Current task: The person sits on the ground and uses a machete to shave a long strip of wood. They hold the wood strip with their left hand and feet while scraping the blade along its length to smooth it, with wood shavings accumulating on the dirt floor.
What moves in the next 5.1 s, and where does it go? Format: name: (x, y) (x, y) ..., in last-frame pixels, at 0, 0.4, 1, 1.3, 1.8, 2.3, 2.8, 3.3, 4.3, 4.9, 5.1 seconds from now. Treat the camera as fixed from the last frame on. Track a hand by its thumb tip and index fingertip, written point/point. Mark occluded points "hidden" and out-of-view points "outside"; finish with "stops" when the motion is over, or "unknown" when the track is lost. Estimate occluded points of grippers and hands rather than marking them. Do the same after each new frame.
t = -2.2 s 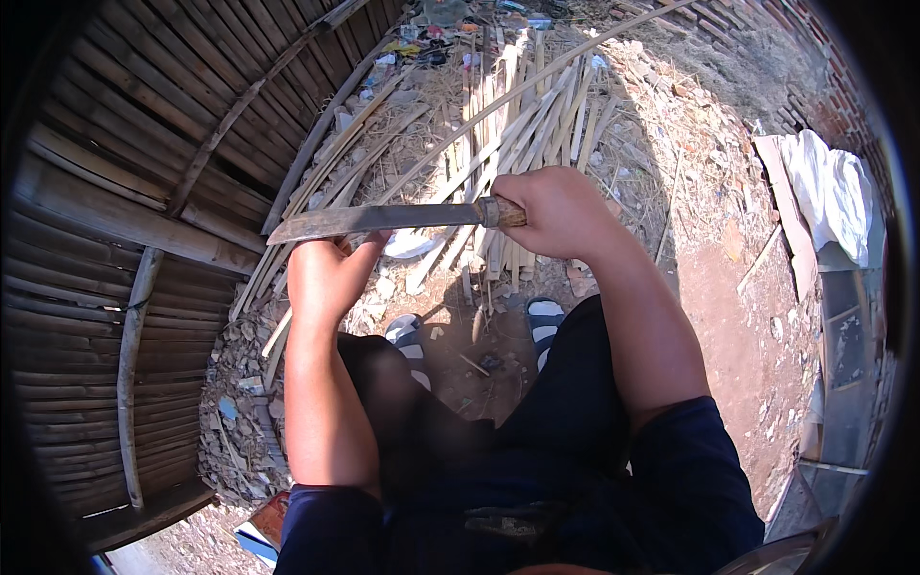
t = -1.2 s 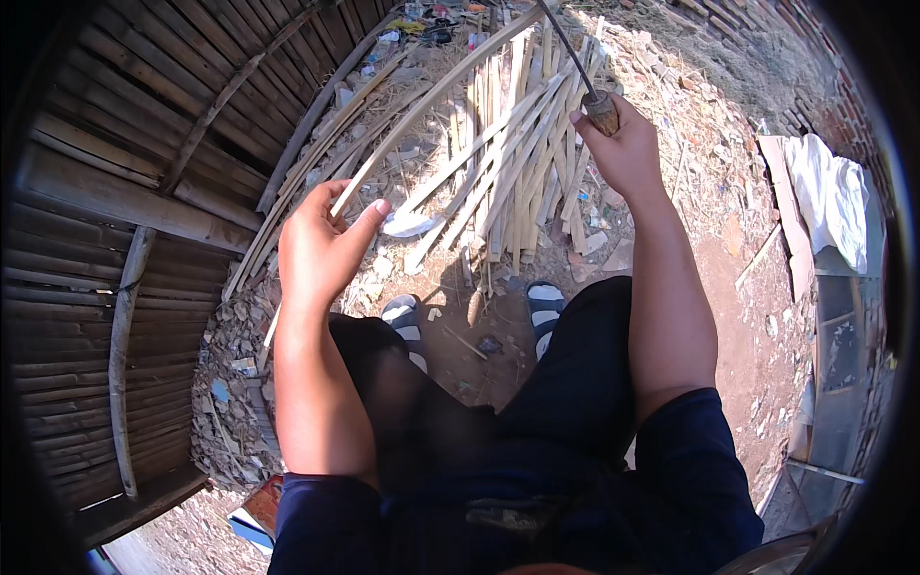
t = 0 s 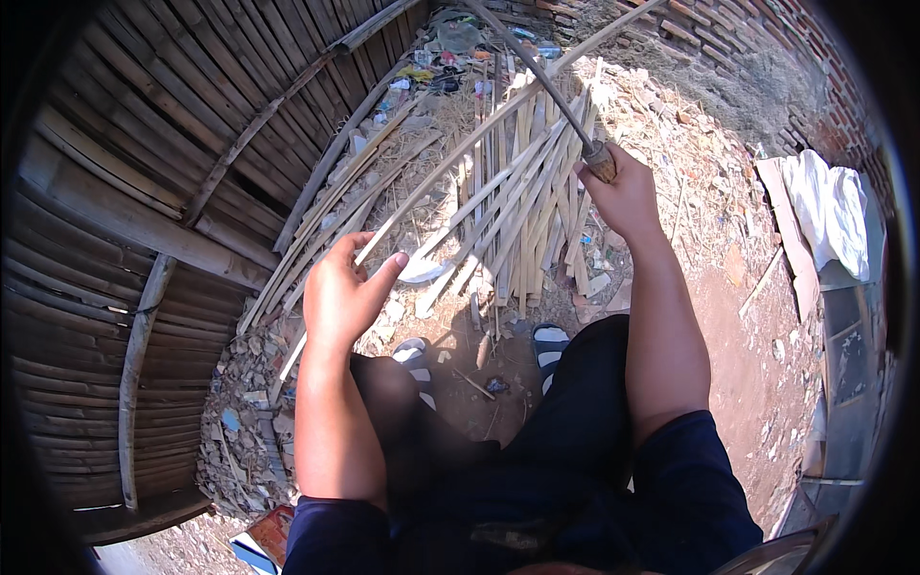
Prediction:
machete with wooden handle: (546, 82) (420, 240) (429, 210) (554, 87) (426, 191) (426, 220) (467, 152) (522, 107) (566, 90) (564, 93) (535, 113)
long pale wood strip: (457, 152) (467, 165) (455, 168) (460, 172) (476, 163) (481, 162) (473, 153) (470, 120) (466, 134) (461, 161) (470, 157)
left hand: (398, 263)/(365, 245) (414, 262)/(381, 248) (388, 254)/(349, 240) (383, 254)/(343, 236) (357, 257)/(340, 241) (362, 255)/(347, 236) (354, 253)/(339, 236) (323, 249)/(310, 238) (328, 269)/(319, 253) (338, 271)/(321, 249) (347, 269)/(330, 245)
right hand: (578, 168)/(589, 164) (520, 239)/(523, 223) (522, 238)/(527, 222) (574, 172)/(588, 167) (526, 221)/(532, 208) (526, 231)/(533, 217) (545, 209)/(554, 196) (574, 191)/(583, 179) (597, 176)/(606, 167) (599, 176)/(608, 171) (582, 192)/(591, 183)

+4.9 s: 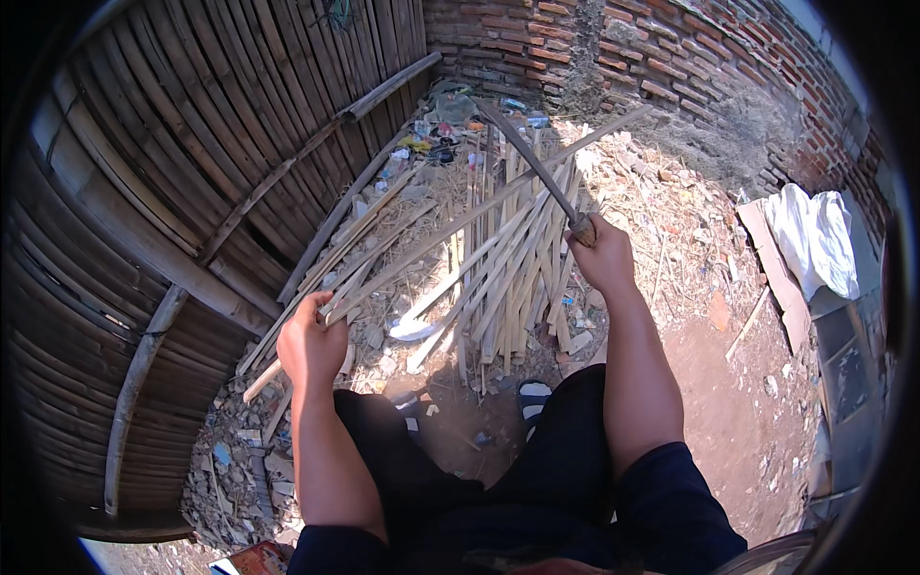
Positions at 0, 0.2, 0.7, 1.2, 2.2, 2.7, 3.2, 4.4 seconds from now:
machete with wooden handle: (538, 167) (512, 187) (572, 163) (469, 206) (454, 251) (554, 173) (565, 165) (418, 300)
long pale wood strip: (448, 230) (456, 226) (451, 215) (455, 226) (457, 225) (458, 235) (450, 238) (468, 236)
right hand: (568, 240)/(578, 234) (553, 255)/(562, 246) (567, 234)/(577, 230) (532, 262)/(540, 251) (526, 283)/(535, 267) (565, 247)/(575, 238) (568, 236)/(580, 228) (507, 300)/(511, 282)

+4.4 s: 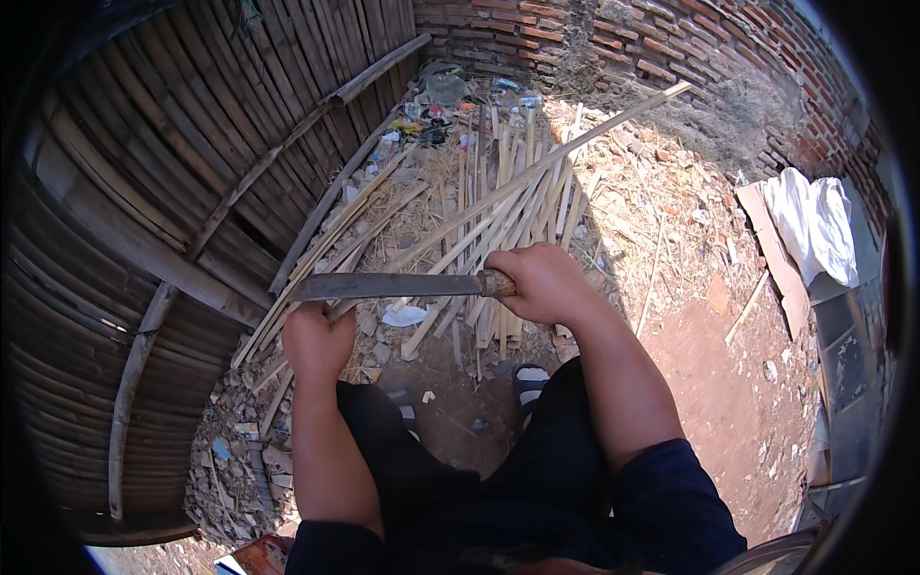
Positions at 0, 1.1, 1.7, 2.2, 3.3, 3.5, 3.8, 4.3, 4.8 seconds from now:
machete with wooden handle: (411, 285) (512, 153) (543, 147) (542, 136) (410, 290) (545, 145) (452, 220) (554, 147) (498, 168)
long pale wood strip: (463, 217) (451, 217) (450, 223) (438, 199) (464, 234) (443, 217) (461, 216) (445, 216) (451, 227)
right hand: (504, 284)/(508, 265) (550, 227)/(561, 219) (558, 222)/(568, 216) (559, 217)/(568, 208) (502, 284)/(500, 265) (553, 222)/(563, 217) (521, 264)/(525, 246) (560, 226)/(569, 217) (542, 238)/(550, 227)

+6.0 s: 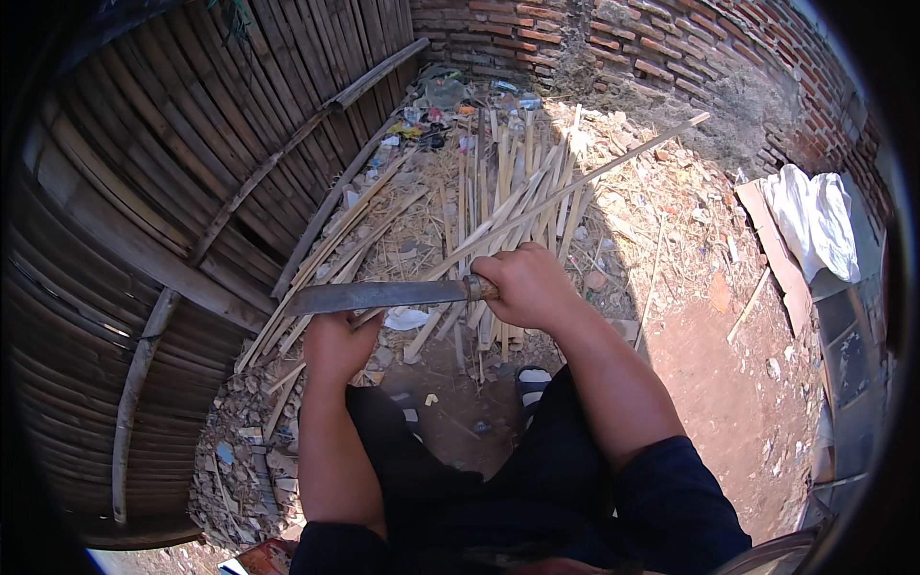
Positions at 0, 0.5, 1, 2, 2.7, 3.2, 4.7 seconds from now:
machete with wooden handle: (402, 293) (442, 233) (500, 164) (453, 212) (503, 162) (447, 205) (465, 186)
long pale wood strip: (486, 239) (482, 204) (470, 203) (482, 200) (462, 188) (405, 231) (395, 216)
left hand: (379, 311)/(361, 294) (384, 313)/(363, 302) (376, 314)/(350, 304) (377, 322)/(356, 309) (341, 346)/(322, 327) (283, 456)/(267, 450) (292, 476)/(278, 456)
right hand: (499, 286)/(496, 271) (520, 261)/(524, 246) (548, 236)/(553, 224) (536, 250)/(536, 237) (551, 226)/(560, 216) (539, 248)/(536, 230) (539, 247)/(538, 226)

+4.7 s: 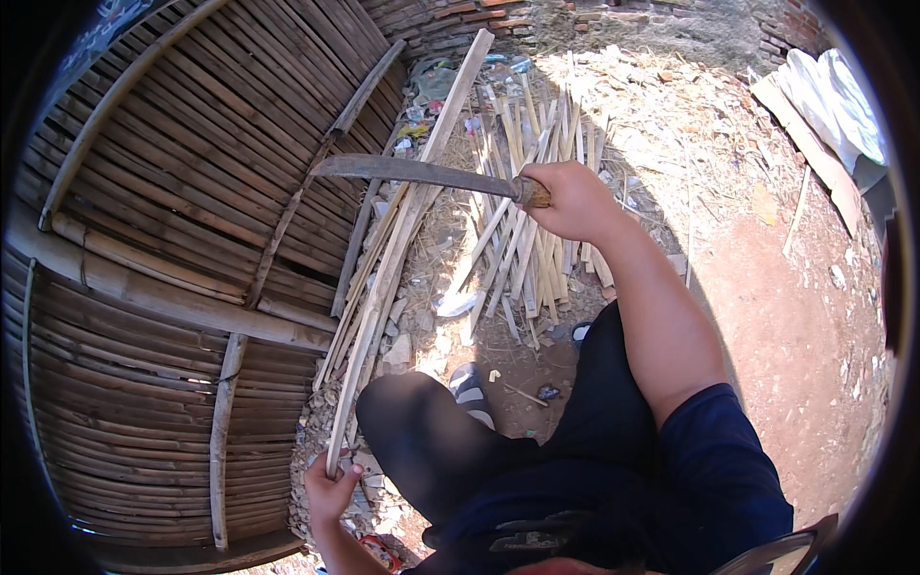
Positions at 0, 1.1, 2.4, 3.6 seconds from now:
machete with wooden handle: (438, 175) (476, 130) (432, 232) (442, 195)
long pale wood strip: (404, 218) (443, 158) (442, 169) (419, 206)
left hand: (360, 467)/(347, 453) (403, 313)/(388, 302) (414, 309)/(395, 301) (406, 310)/(389, 302)
right hand: (526, 209)/(520, 189) (545, 185)/(548, 172) (525, 226)/(521, 214) (530, 204)/(527, 188)

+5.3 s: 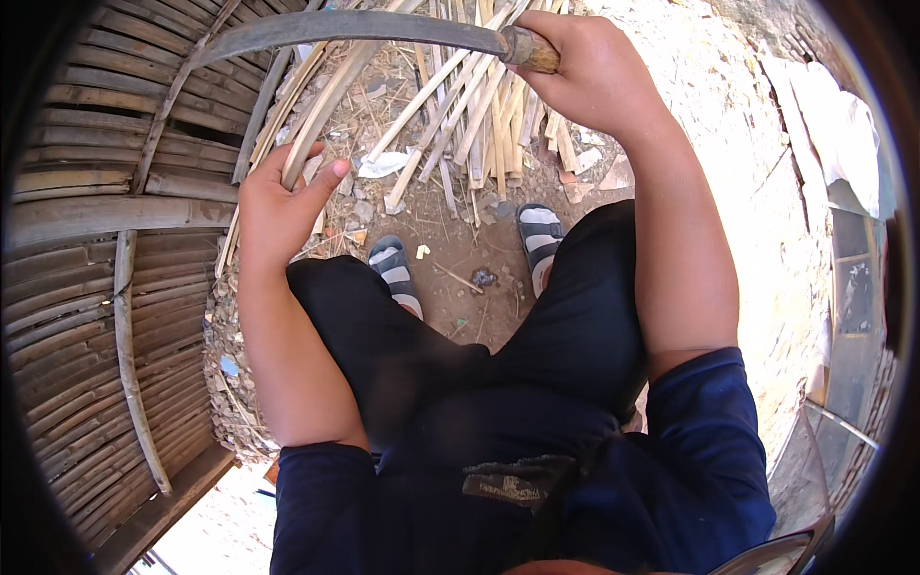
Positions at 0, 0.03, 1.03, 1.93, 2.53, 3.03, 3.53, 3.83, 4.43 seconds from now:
machete with wooden handle: (395, 26) (397, 27) outside outside outside (406, 3) outside (401, 8) outside
long pale wood strip: (359, 55) (360, 55) (385, 47) (393, 41) (407, 36) (413, 26) (433, 27) (413, 17) (385, 25)
right hand: (529, 46)/(545, 48) (537, 42)/(551, 44) (562, 28)/(571, 24) (555, 35)/(558, 20) (531, 52)/(535, 36) (507, 67)/(515, 56) (533, 57)/(534, 38) (522, 65)/(517, 37) (542, 40)/(545, 28)

